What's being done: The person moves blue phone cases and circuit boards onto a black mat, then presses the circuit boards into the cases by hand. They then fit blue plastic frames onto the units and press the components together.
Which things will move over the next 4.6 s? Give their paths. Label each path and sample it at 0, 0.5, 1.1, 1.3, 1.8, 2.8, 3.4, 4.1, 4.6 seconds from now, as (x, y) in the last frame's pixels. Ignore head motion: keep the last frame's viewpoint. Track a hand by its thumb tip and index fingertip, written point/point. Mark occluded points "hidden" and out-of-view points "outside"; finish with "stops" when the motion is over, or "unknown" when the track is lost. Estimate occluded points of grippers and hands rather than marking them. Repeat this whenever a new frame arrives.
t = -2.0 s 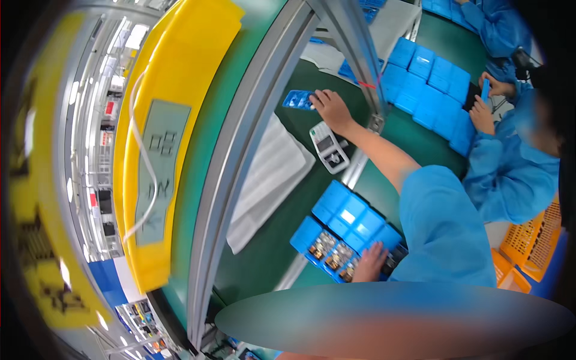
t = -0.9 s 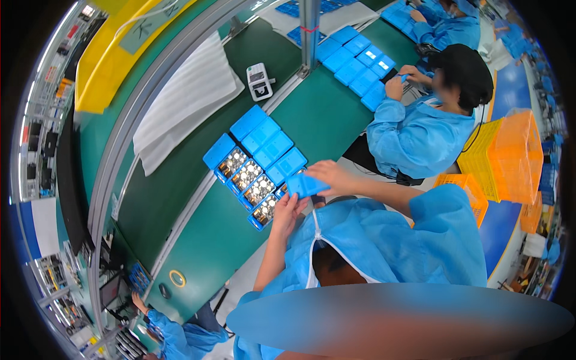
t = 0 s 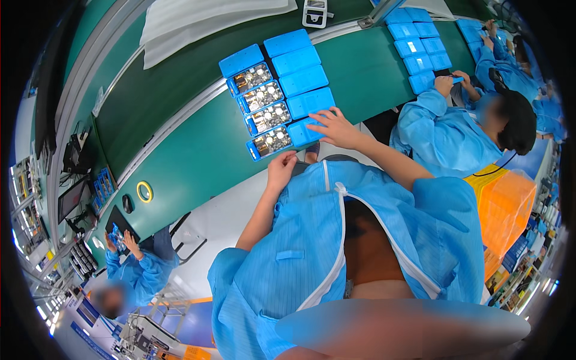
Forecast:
blue phone back cover: (307, 130) (310, 129) (314, 127) (312, 127) (318, 124) (309, 123) (312, 121) stops
left hand: (295, 158)/(294, 153) (299, 143)/(291, 128) (299, 140)/(289, 126) (298, 141)/(288, 125) (300, 134)/(300, 122) (298, 132)/(297, 121) (309, 128)/(309, 114) (308, 130)/(306, 120) (301, 130)/(299, 118)
right hand: (323, 142)/(309, 127) (324, 141)/(310, 126) (326, 128)/(335, 120) (324, 129)/(331, 117) (333, 126)/(337, 118) (313, 127)/(311, 116) (313, 126)/(312, 116) (331, 121)/(329, 113) (331, 121)/(326, 112)

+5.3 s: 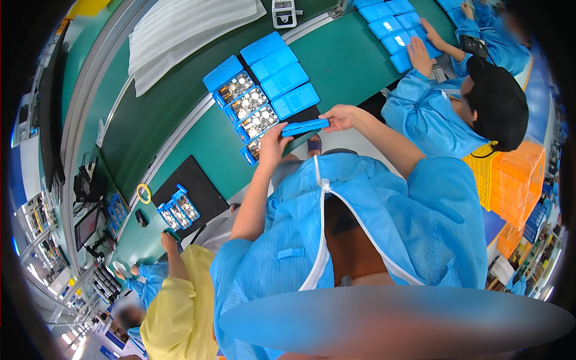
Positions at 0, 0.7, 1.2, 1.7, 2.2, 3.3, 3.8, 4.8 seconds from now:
blue phone back cover: (304, 125) (299, 122) (308, 118) (308, 114) (305, 114) (305, 106) (308, 109) (315, 109)
left hand: (291, 135)/(287, 124) (290, 133)/(286, 124) (290, 132)/(286, 122) (287, 133)/(283, 124) (285, 134)/(281, 124) (299, 122)/(296, 113) (298, 126)/(295, 118) (298, 132)/(293, 116)
right hand: (318, 116)/(318, 121) (311, 129)/(308, 119) (319, 123)/(314, 112) (317, 121)/(313, 112) (318, 122)/(313, 112) (308, 120)/(303, 111) (307, 121)/(301, 113) (321, 119)/(315, 110)

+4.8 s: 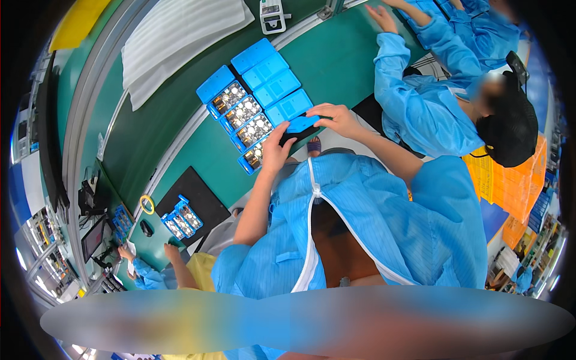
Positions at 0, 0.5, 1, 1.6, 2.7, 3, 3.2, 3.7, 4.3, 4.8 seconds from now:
blue phone back cover: (302, 123) (303, 130) (293, 133) (297, 134) (329, 88) stops
black mat loaded with rows of blue phones: (256, 102) (256, 102) (256, 102) (256, 102) (256, 102) (256, 102) (258, 102) (263, 97) (278, 82) (268, 95)
left hand: (293, 138)/(287, 122) (289, 138)/(288, 127) (286, 144)/(285, 132) (292, 150)/(290, 138) (256, 144)/(243, 137) (233, 146)/(241, 143) (230, 145)/(242, 141) (243, 137)/(255, 137) (282, 133)/(287, 131) (266, 173)/(267, 170)
right hand: (315, 124)/(309, 115) (328, 126)/(322, 116) (318, 131)/(315, 123) (317, 129)/(326, 124) (323, 115)/(329, 110) (322, 122)/(320, 114) (322, 124)/(320, 114) (325, 112)/(329, 103) (320, 81)/(332, 68) (294, 141)/(293, 143)

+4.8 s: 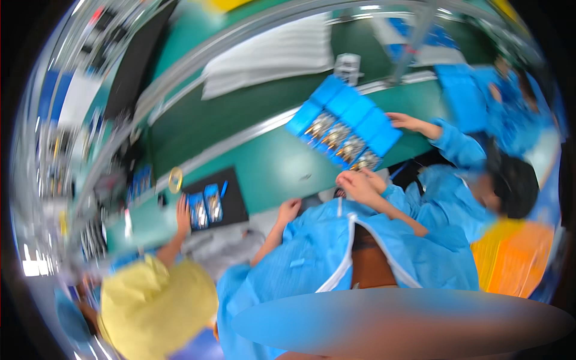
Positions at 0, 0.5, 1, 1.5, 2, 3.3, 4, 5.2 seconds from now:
black mat with three open phones: (214, 199) (214, 199) (226, 197) (242, 182) (286, 153) (296, 144) stops
stack of blue plastic frames: hidden hidden hidden hidden hidden (399, 59) (427, 83) (309, 159)
left hand: (300, 202)/(301, 201) (247, 223)/(247, 219) (191, 209)/(194, 210) (212, 193)/(217, 197) (253, 159)/(255, 167) (231, 169)/(232, 171) (226, 170)/(227, 170) (294, 163)/(301, 166)
right hand: (340, 180)/(338, 181) (310, 186)/(311, 189) (267, 194)/(271, 187) (287, 174)/(296, 166) (329, 151)/(340, 143) (386, 77)/(399, 61) (421, 96)/(425, 91) (299, 171)/(309, 138)

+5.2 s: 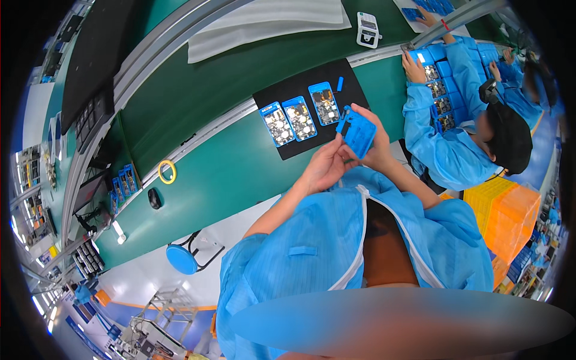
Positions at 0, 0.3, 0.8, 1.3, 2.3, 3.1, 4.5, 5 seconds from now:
stack of blue plastic frames: (357, 132) (382, 124) (375, 137) (371, 138) (366, 140) (364, 142) (367, 132) (378, 132)
small blue plastic strip: (290, 103) (294, 102) (295, 103) (297, 101) (298, 102) (302, 100) hidden (295, 104)
left hand: (337, 136)/(347, 139) (290, 112)/(289, 106) (289, 109)/(288, 105) (289, 108)/(289, 104) (287, 106)/(289, 101) (292, 105)/(295, 99) (317, 89)/(322, 82) (332, 86)/(339, 87)
right hand: (345, 146)/(359, 107) (369, 138)/(384, 112) (364, 150)/(378, 125) (359, 153)/(375, 126) (356, 157)/(371, 127) (355, 159)/(369, 129) (358, 147)/(375, 120) (367, 145)/(385, 121)

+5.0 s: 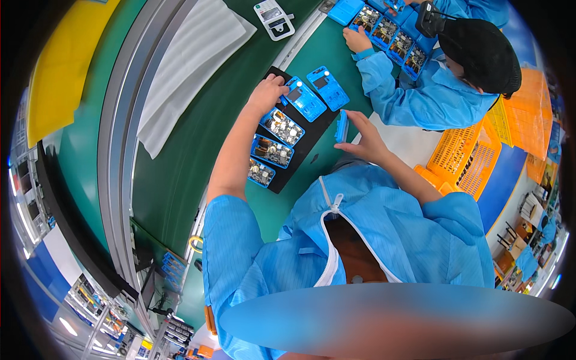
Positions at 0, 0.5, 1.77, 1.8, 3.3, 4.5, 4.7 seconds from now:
stack of blue plastic frames: (342, 127) (341, 133) (338, 141) (338, 141) (322, 141) hidden hidden
small blue plastic strip: (283, 100) (269, 111) (266, 115) (266, 116) (260, 122) stops
blue phone case with circuit board: (283, 126) (283, 126) (282, 124) (282, 124) (279, 114) stops
left hand: (277, 98)/(284, 94) (267, 109)/(268, 104) (266, 117)/(263, 113) (266, 117)/(263, 113) (266, 125)/(252, 112) (264, 128)/(254, 118) (263, 127)/(255, 117)
right hand: (338, 147)/(343, 111) (338, 154)/(342, 117) (336, 161)/(339, 126) (336, 162)/(339, 126) (322, 160)/(320, 125) unknown

